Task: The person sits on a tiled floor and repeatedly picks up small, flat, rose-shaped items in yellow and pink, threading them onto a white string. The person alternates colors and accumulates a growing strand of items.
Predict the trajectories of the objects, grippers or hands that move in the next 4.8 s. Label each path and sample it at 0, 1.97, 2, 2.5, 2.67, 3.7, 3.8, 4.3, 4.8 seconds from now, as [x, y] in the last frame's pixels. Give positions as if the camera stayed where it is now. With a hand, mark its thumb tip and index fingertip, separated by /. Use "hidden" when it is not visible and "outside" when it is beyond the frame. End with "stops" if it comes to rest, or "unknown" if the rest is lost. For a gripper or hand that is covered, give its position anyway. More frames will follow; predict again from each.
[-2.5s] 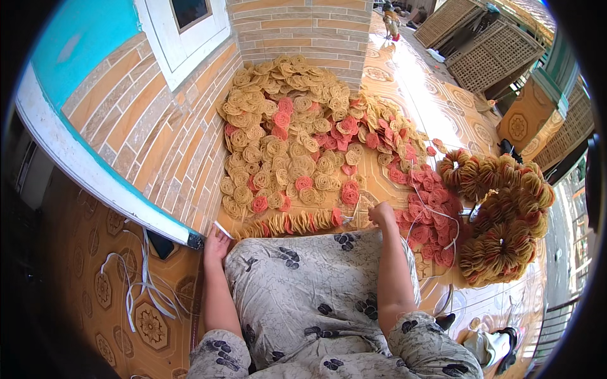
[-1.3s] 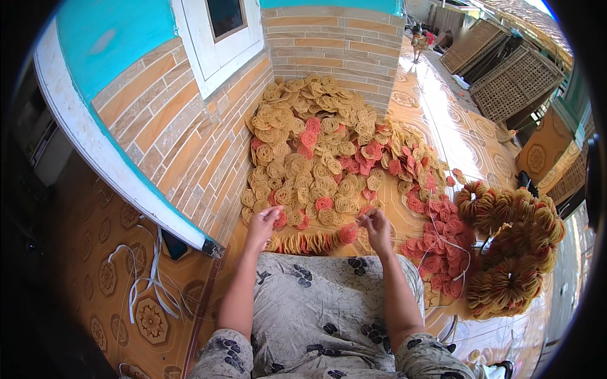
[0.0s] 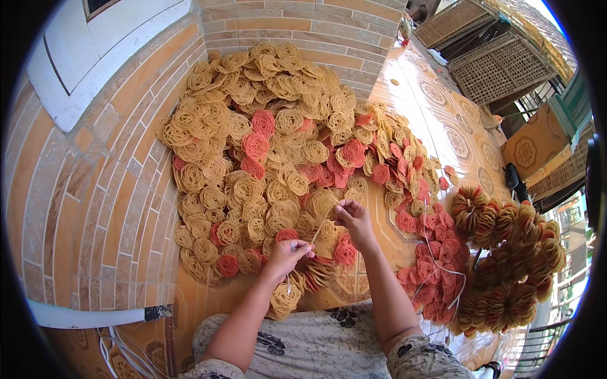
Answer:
strand of yellow and pink rose crackers on white string: [302, 280] [302, 277] [302, 278] [317, 271] [321, 267] [303, 279] stops
left hand: [311, 245]/[314, 247] [311, 247]/[314, 248] [311, 247]/[314, 248] [321, 241]/[320, 241] [324, 234]/[323, 235] [314, 249]/[316, 249] [313, 250]/[315, 251] stops
right hand: [337, 206]/[337, 206] [341, 215]/[341, 212] [340, 217]/[339, 213] [346, 211]/[345, 209] [346, 202]/[345, 196] [344, 206]/[340, 209] [347, 206]/[343, 211] [338, 209]/[337, 212] [339, 226]/[343, 215]

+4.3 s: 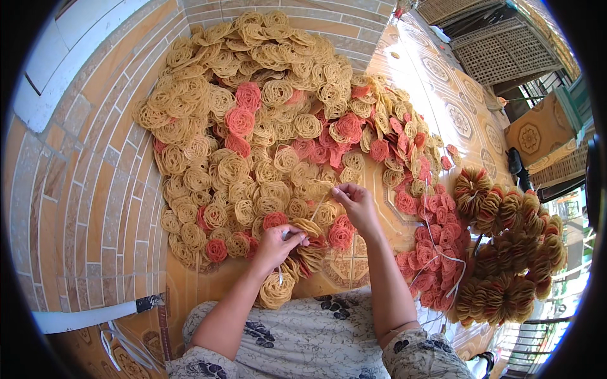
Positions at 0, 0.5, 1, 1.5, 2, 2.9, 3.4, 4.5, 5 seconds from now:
left hand: [303, 235]/[305, 234] [302, 235]/[304, 235] [301, 233]/[304, 233] [294, 227]/[296, 228] [298, 232]/[300, 233] [300, 230]/[302, 230] [299, 231]/[302, 233] [290, 220]/[292, 219] [309, 241]/[312, 242]
right hand: [333, 189]/[331, 192] [334, 207]/[339, 194] [333, 196]/[337, 193] [318, 216]/[324, 204] [331, 211]/[328, 203] [330, 190]/[334, 189] [326, 200]/[329, 195] [323, 202]/[312, 195] [359, 210]/[365, 200]

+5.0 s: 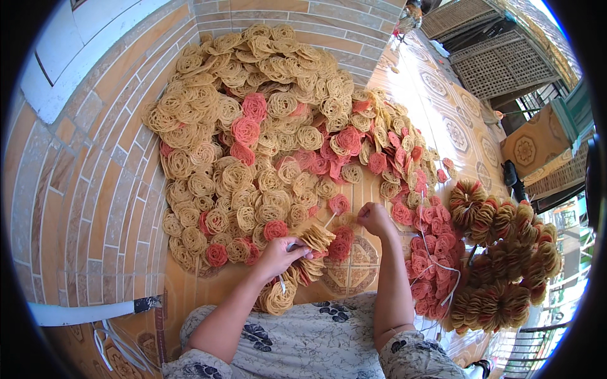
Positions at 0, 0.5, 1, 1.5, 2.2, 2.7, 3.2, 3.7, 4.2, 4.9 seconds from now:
strand of yellow and pink rose crackers on white string: [302, 270] [303, 268] [301, 267] [300, 266] [301, 265] [302, 265] [307, 270] [301, 251] [306, 255] [300, 271]
yellow rose cracker: [351, 220] [341, 205] hidden hidden hidden hidden hidden hidden hidden hidden
pink rose cracker: [342, 236] [342, 236] [342, 236] [318, 216] hidden hidden hidden hidden hidden hidden
pink rose cracker: [339, 250] [339, 250] [339, 250] [339, 250] [333, 254] [321, 213] hidden hidden hidden hidden
left hand: [308, 249]/[310, 250] [307, 248]/[309, 248] [304, 241]/[306, 241] [303, 243]/[305, 242] [303, 243]/[305, 243] [304, 244]/[306, 244] [219, 223]/[243, 233] [174, 240]/[182, 231] [191, 245]/[204, 240] [209, 233]/[219, 241]
right hand: [356, 220]/[362, 211] [349, 206]/[351, 202] [349, 199]/[354, 191] [334, 224]/[337, 217] [336, 243]/[333, 233] [335, 209]/[342, 208] [393, 216]/[402, 204] [396, 232]/[397, 228] [427, 228]/[421, 227] [417, 225]/[416, 224]

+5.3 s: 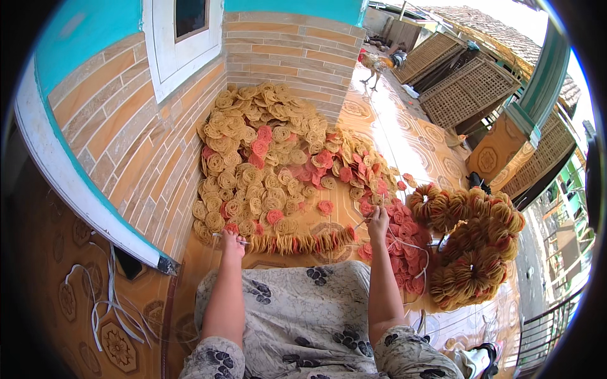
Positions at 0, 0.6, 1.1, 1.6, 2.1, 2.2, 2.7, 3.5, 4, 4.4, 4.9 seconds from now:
strand of yellow and pink rose crackers on white string: [299, 243] [298, 246] [299, 245] [291, 239] [289, 246] [289, 243] [291, 242] [290, 253] [284, 256] [302, 252] [306, 251]
left hand: [221, 227]/[230, 233] [213, 232]/[222, 237] [222, 238]/[222, 237] [214, 242]/[218, 239] [217, 238]/[221, 236] [214, 237]/[218, 235] [220, 238]/[224, 235] [293, 232]/[293, 229] [296, 217]/[291, 223] [302, 223]/[295, 224] [300, 240]/[302, 245]
right hand: [376, 204]/[372, 208] [367, 228]/[362, 224] [357, 233]/[354, 238] [361, 220]/[360, 222] [357, 235]/[358, 234] [360, 231]/[361, 230] [360, 229]/[359, 229] [300, 229]/[296, 226] [298, 231]/[297, 228] [305, 216]/[306, 222] [318, 226]/[320, 230]

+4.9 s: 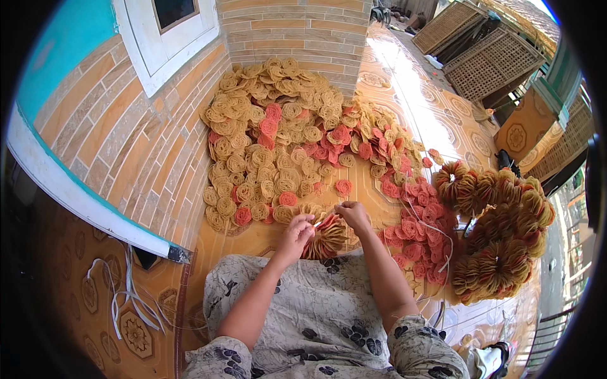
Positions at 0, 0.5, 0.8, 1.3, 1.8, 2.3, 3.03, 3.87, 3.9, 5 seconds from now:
strand of yellow and pink rose crackers on white string: [322, 236] [332, 226] [323, 238] [323, 244] [314, 241] [323, 244] [314, 233] [299, 236] [299, 237] [293, 230]
left hand: [312, 226]/[314, 231] [321, 234]/[318, 245] [313, 218]/[317, 222] [313, 229]/[308, 230] [294, 222]/[290, 224] [306, 224]/[298, 225] [301, 222]/[295, 220] [286, 223]/[284, 221] [284, 221]/[282, 220] [257, 210]/[293, 215]
right hand: [336, 207]/[338, 212] [348, 197]/[350, 207] [322, 217]/[326, 219] [317, 226]/[317, 221] [304, 227]/[306, 227] [315, 208]/[313, 215] [332, 208]/[335, 210] [303, 221]/[305, 221] [303, 220]/[305, 221] [348, 196]/[329, 198]

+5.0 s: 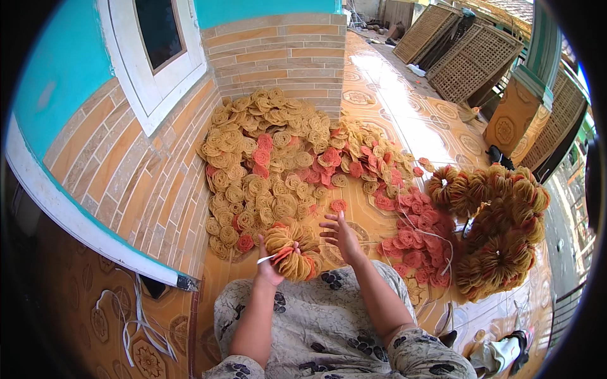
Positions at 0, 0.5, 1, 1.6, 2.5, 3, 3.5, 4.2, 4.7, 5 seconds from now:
strand of yellow and pink rose crackers on white string: [292, 251] [312, 244] [543, 263] [487, 309] stops
white plastic string: hidden [439, 237] [439, 237] [439, 237] [434, 236] [314, 244] [220, 230] [217, 288] stops
left hand: [258, 236]/[292, 238] [265, 234]/[291, 234] [265, 231]/[278, 229] [272, 238]/[279, 238] [286, 233]/[289, 228] [304, 230]/[311, 229] [218, 228]/[217, 224] [281, 221]/[284, 221] [285, 224]/[287, 223] [285, 224]/[287, 224]
right hand: [343, 214]/[325, 218] [337, 218]/[321, 226] [549, 249]/[556, 246] [485, 299]/[495, 296] [447, 252]/[446, 252] [326, 242]/[325, 244] [405, 216]/[407, 214] [301, 220]/[301, 219] [295, 226]/[294, 229] [295, 227]/[295, 229]

